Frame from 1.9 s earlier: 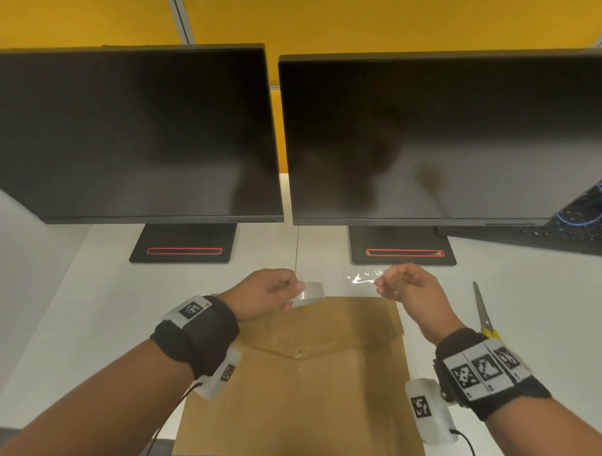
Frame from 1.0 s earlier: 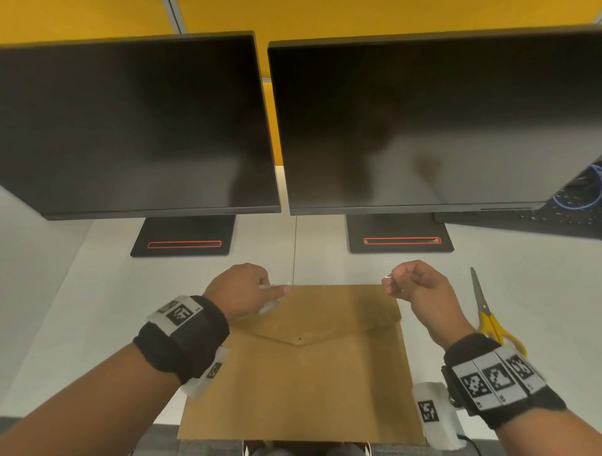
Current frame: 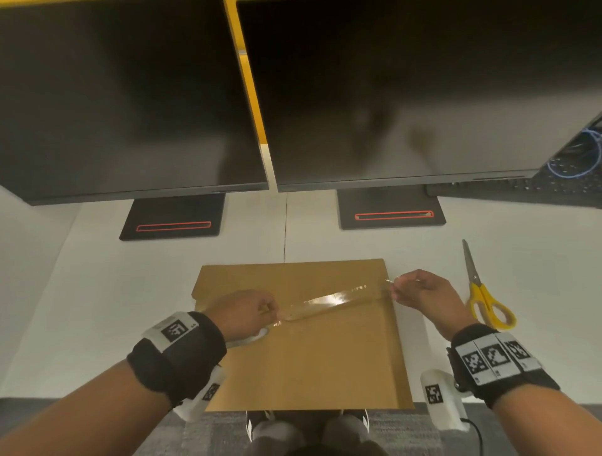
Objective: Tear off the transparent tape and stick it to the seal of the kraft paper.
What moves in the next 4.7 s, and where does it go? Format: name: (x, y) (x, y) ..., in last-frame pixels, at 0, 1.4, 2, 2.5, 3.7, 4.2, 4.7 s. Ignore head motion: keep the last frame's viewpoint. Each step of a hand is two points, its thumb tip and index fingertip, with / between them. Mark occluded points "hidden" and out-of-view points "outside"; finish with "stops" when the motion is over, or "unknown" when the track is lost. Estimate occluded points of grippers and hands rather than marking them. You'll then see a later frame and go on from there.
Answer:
roll of transparent tape: (249, 336) hidden hidden hidden hidden hidden (265, 322)
left hand: (282, 310)/(278, 314) (292, 310)/(278, 322) (288, 311)/(277, 312) (291, 312)/(280, 308) (285, 314)/(278, 318) (284, 314)/(276, 317) (278, 325)/(271, 317)
right hand: (397, 284)/(395, 284) (392, 296)/(390, 298) (394, 296)/(392, 298) (327, 329)/(315, 327) (361, 307)/(369, 298) (352, 309)/(342, 296) (320, 323)/(290, 306)

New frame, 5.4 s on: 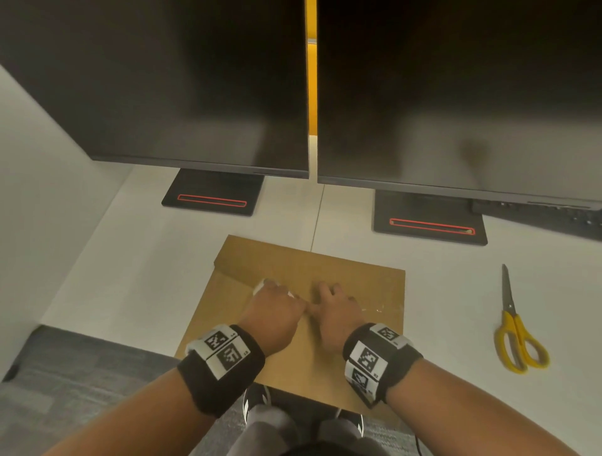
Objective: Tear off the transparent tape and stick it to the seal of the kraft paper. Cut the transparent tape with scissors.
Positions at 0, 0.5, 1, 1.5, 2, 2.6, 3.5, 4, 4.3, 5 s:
yellow-handled scissors: (513, 322) (513, 322) (513, 322) (513, 322) (513, 322) (513, 322) (460, 301) (454, 301) (459, 301) (372, 256)
kraft paper envelope: (299, 320) (300, 319) (299, 316) (315, 324) stops
left hand: (292, 311)/(296, 300) (265, 312)/(272, 310) (315, 305)/(323, 298) (315, 292)/(313, 294) (342, 296)/(356, 274) (456, 271)/(508, 279) (455, 259)/(462, 267) (436, 258)/(452, 265) (432, 255)/(454, 261) (333, 230)/(342, 235)
right hand: (326, 331)/(298, 296) (338, 326)/(302, 294) (337, 330)/(318, 305) (379, 323)/(363, 289) (391, 324)/(382, 321) (393, 337)/(380, 317) (395, 330)/(384, 301) (393, 332)/(382, 302) (393, 332)/(382, 303) (396, 321)/(381, 310)

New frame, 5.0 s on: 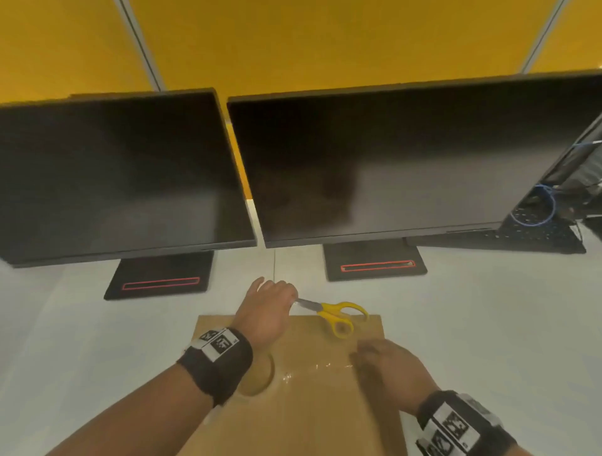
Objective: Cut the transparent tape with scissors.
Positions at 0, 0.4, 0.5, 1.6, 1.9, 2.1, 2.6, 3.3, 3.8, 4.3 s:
roll of transparent tape: (254, 374) (254, 374) (254, 374) (253, 376) (255, 380) (255, 383) (256, 386) (257, 383) (254, 374) (255, 352)
yellow-handled scissors: (329, 312) (296, 329) (293, 332) (333, 354) (342, 379) (345, 384) (333, 394) (326, 392) (327, 383) (341, 320)
kraft paper envelope: (293, 390) (293, 390) (293, 390) (293, 390) (293, 390) (293, 390) (293, 390) (291, 403) (289, 397) (289, 397)
left hand: (288, 294)/(298, 296) (254, 315)/(263, 319) (252, 319)/(261, 321) (270, 402)/(277, 341) (261, 416)/(270, 358) (262, 405)/(269, 350) (268, 399)/(274, 363) (269, 395)/(272, 362) (267, 375)/(269, 352) (273, 357)/(275, 335)
right hand: (366, 371)/(351, 362) (319, 348)/(312, 334) (315, 350)/(306, 331) (352, 367)/(329, 341) (367, 393)/(339, 373) (367, 392)/(337, 373) (349, 389)/(321, 375) (342, 379)/(316, 374) (341, 372)/(318, 366) (356, 332)/(340, 305)

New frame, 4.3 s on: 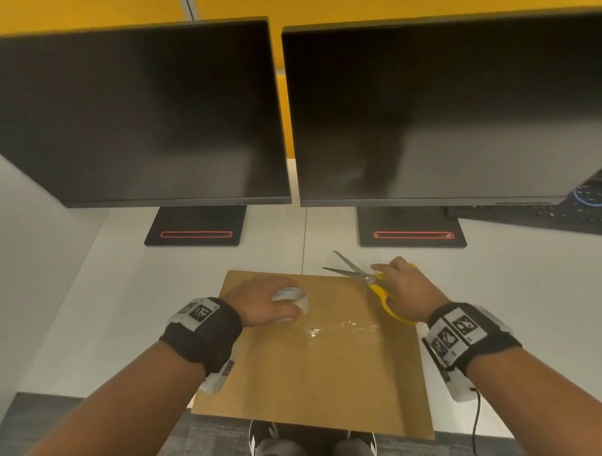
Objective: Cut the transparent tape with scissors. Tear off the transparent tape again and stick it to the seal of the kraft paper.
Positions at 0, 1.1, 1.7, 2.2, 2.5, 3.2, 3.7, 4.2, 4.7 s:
roll of transparent tape: (290, 302) (293, 275) (285, 291) (283, 296) (286, 294) (288, 269) (296, 272) (294, 267) (294, 265)
yellow-handled scissors: (374, 282) (320, 273) stops
left hand: (305, 310)/(306, 290) (301, 282)/(298, 259) (272, 272)/(280, 267) (267, 273)/(271, 280) (270, 278)/(278, 274) (306, 291)/(292, 238) (316, 291)/(301, 250) stops
right hand: (386, 297)/(371, 270) (292, 296)/(299, 296) (285, 303)/(283, 305) (282, 310)/(281, 307) (287, 313)/(289, 313) (301, 276)/(286, 282) (304, 264)/(292, 281) (304, 272)/(300, 284) (310, 285)/(300, 282)

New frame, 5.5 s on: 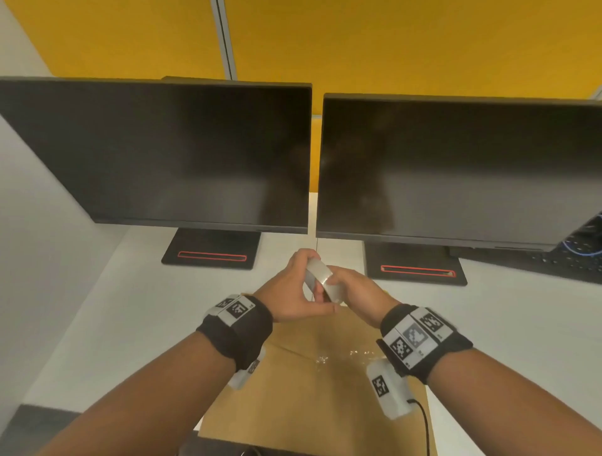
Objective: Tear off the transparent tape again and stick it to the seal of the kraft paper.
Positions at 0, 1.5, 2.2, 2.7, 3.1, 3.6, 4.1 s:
roll of transparent tape: (322, 282) (330, 297) (318, 289) (313, 281) (313, 283) (314, 288) (305, 288)
left hand: (337, 303)/(322, 257) (336, 323)/(334, 269) (307, 251)/(323, 273) (306, 246)/(317, 258) (307, 247)/(318, 258) (304, 252)/(318, 265) (294, 251)/(310, 269)
right hand: (325, 281)/(316, 290) (327, 294)/(321, 303) (331, 285)/(308, 288) (322, 295)/(306, 284) (321, 300)/(305, 283) (325, 303)/(302, 287) (315, 284)/(313, 284)

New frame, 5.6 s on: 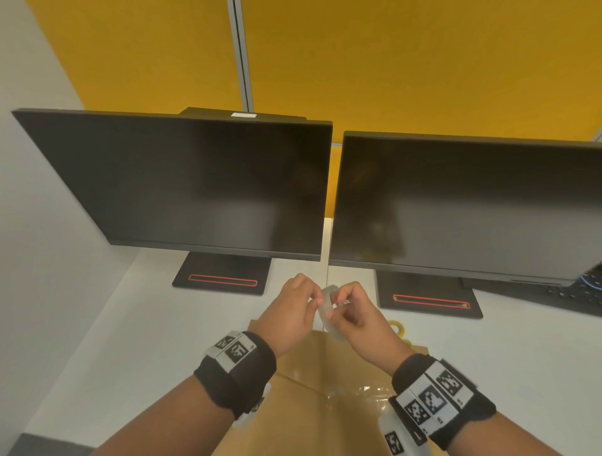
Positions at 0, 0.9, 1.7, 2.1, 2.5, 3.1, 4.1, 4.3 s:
roll of transparent tape: (332, 311) (306, 336) (303, 358) (319, 381) (336, 387) (327, 398) (318, 381) (323, 385)
left hand: (318, 294)/(321, 298) (270, 315)/(276, 317) (263, 330)/(265, 329) (247, 337)/(252, 340) (246, 344)/(247, 347) (243, 355)/(246, 357) (249, 357)/(253, 355) (263, 359)/(256, 350)
right hand: (325, 310)/(336, 305) (306, 332)/(307, 337) (301, 366)/(301, 370) (304, 363)/(324, 382) (319, 366)/(344, 386) (301, 376)/(310, 380) (301, 389)/(305, 377) (314, 396)/(303, 378)

